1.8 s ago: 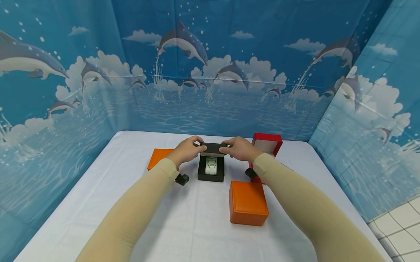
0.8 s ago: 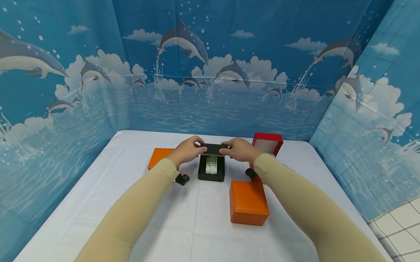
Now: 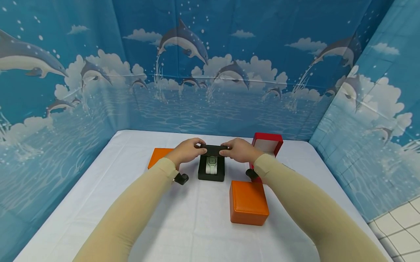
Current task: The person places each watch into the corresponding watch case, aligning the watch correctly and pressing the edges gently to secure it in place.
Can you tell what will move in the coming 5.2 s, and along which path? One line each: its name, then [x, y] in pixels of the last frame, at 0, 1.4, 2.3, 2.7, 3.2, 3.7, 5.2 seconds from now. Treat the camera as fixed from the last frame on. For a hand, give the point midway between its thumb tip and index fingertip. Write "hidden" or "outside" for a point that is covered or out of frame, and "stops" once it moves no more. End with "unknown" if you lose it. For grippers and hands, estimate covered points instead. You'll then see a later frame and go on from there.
left hand: [213, 147] [213, 151] [212, 157] [211, 164] [211, 166] [211, 166] [218, 162]
right hand: [226, 151] [226, 153] [227, 160] [227, 166] [227, 167] [228, 167] [273, 156]

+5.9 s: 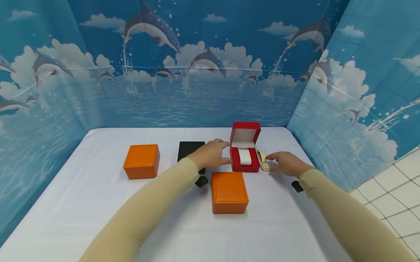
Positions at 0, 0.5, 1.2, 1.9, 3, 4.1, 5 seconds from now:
white watch cushion: [245, 156] [245, 156] [246, 157] [246, 157] [246, 158] [246, 152] [232, 144]
cream wristwatch: [265, 165] [265, 165] [269, 164] [269, 164] [270, 164] [271, 164] [268, 151]
left hand: [237, 153] [241, 149] [247, 157] [247, 159] [248, 161] [251, 155] [237, 143]
right hand: [273, 166] [272, 168] [272, 169] [270, 167] [271, 168] [271, 168] [269, 155]

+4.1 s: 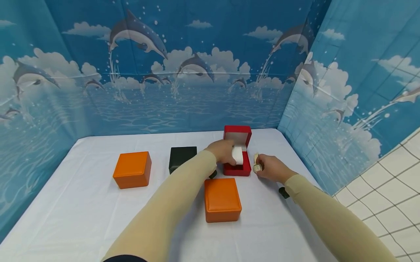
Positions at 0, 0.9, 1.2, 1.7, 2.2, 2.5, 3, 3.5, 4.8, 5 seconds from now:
white watch cushion: [237, 155] [222, 147] [214, 146] [207, 150] stops
cream wristwatch: [257, 167] [254, 154] [245, 151] [227, 148] [216, 149] [215, 148] stops
left hand: [241, 157] [227, 146] [219, 147] [213, 150] [212, 151] [212, 149] stops
right hand: [263, 170] [260, 157] [251, 154] [232, 149] [222, 150] stops

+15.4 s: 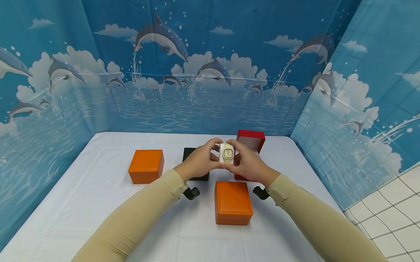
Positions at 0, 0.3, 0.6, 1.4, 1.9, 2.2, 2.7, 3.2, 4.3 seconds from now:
white watch cushion: [227, 154] [227, 154] [227, 152] [231, 151] [235, 150] [237, 150] [240, 150] [244, 150] [247, 154]
cream wristwatch: [228, 154] [228, 153] [228, 151] [233, 150] [236, 149] [238, 148] [242, 148] [246, 148] [248, 152]
left hand: [231, 154] [231, 153] [231, 152] [235, 150] [238, 150] [241, 149] [244, 149] [248, 150] [251, 154]
right hand: [231, 155] [231, 154] [233, 153] [239, 151] [243, 150] [245, 150] [249, 150] [253, 150] [258, 154]

